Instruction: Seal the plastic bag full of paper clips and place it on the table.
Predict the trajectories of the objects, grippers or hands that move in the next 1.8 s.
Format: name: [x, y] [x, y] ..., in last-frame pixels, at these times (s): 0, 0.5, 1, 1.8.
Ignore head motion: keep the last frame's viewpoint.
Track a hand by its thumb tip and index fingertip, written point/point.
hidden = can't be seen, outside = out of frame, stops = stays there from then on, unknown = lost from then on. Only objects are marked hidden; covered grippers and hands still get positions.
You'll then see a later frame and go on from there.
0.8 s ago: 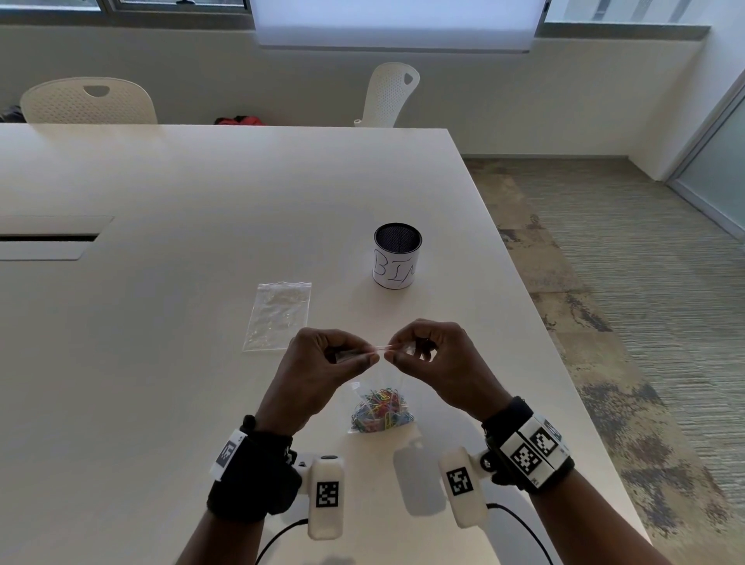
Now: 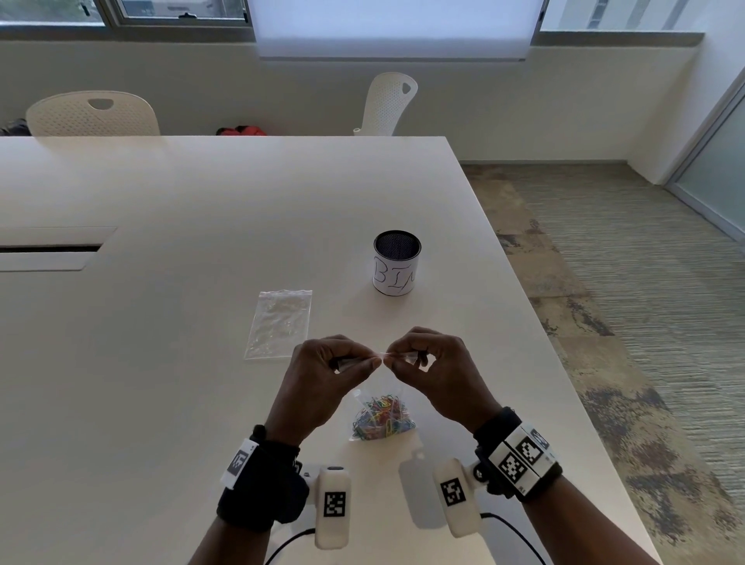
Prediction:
clear plastic bag of colorful paper clips: [382, 403] [383, 401] [382, 400] [367, 365]
left hand: [376, 363]/[377, 363] [363, 366]/[365, 366] [355, 366]/[348, 372] [345, 317]/[338, 314]
right hand: [389, 361]/[390, 363] [404, 356]/[406, 359] [405, 354]/[408, 359] [367, 383]/[365, 362]

